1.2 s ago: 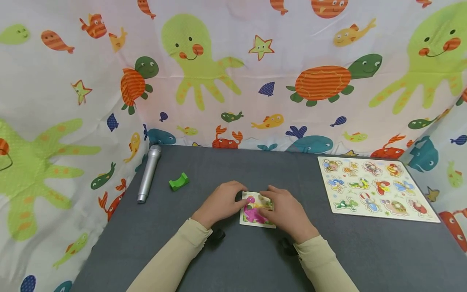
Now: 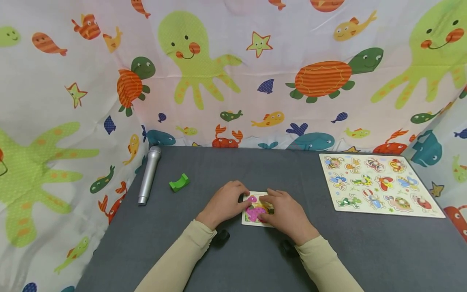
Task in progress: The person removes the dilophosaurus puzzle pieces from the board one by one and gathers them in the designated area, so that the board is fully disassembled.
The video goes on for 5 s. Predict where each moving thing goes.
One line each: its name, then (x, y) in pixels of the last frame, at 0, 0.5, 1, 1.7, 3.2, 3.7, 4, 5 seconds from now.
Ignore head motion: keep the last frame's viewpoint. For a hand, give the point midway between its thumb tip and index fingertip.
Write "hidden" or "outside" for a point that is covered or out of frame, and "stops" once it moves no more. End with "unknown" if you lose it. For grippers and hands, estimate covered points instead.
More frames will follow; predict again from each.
puzzle piece with pink dinosaur head: (252, 200) (252, 200) (252, 200) (252, 200) (252, 200) (253, 198) (253, 198) (201, 192)
left hand: (252, 198) (252, 198) (253, 198) (252, 198) (252, 198) (253, 197) (253, 195) (203, 188)

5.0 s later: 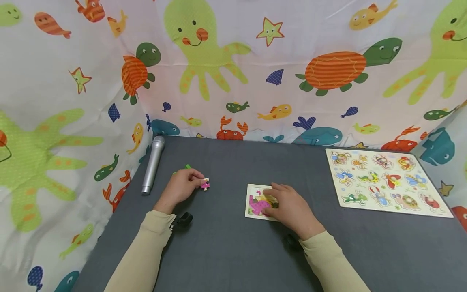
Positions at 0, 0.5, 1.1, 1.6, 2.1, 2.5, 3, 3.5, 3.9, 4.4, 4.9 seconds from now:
left hand: (207, 180) (206, 182) (206, 183) (219, 182) (258, 189) (262, 192) (262, 193) (263, 192) (263, 192) (263, 191) (264, 187)

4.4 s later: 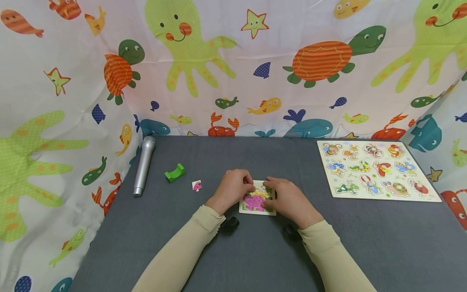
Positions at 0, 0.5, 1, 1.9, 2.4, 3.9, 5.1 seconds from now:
cream puzzle piece with pink tab: (259, 188) (259, 188) (258, 187) (257, 185) (226, 179) (212, 182) (212, 182)
left hand: (256, 187) (257, 182) (256, 182) (256, 182) (224, 177) (211, 176) (266, 188)

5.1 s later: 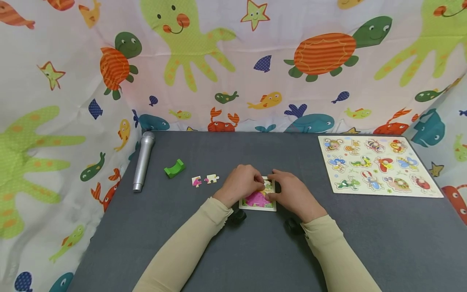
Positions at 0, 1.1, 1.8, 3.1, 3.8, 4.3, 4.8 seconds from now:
puzzle piece with green foliage: (268, 185) (267, 184) (264, 180) (228, 178) hidden hidden hidden
left hand: (266, 184) (265, 185) (262, 181) (227, 179) (235, 179) (249, 190) (250, 191)

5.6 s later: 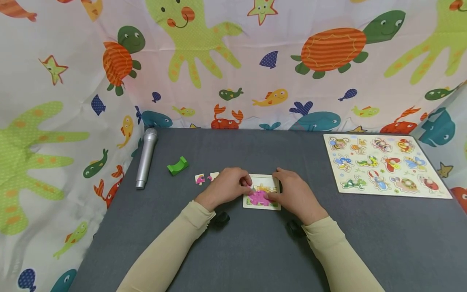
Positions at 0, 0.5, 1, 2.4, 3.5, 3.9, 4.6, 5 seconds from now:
puzzle piece with pink dinosaur neck: (253, 190) (252, 189) (252, 187) (195, 198) stops
left hand: (254, 189) (253, 187) (252, 186) (194, 194) (199, 192) (236, 189) (265, 188) (265, 189)

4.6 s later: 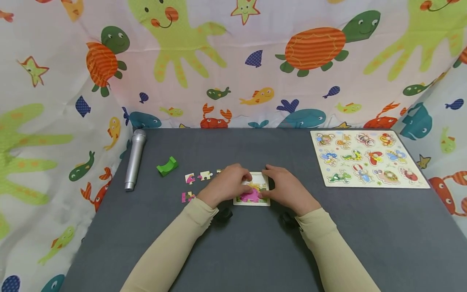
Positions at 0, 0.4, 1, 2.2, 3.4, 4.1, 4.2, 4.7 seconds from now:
pink and yellow puzzle piece: (254, 190) (254, 190) (254, 190) (250, 187) (201, 192) stops
left hand: (254, 185) (254, 186) (254, 186) (250, 179) (203, 186) (206, 185) (213, 184) (257, 184)

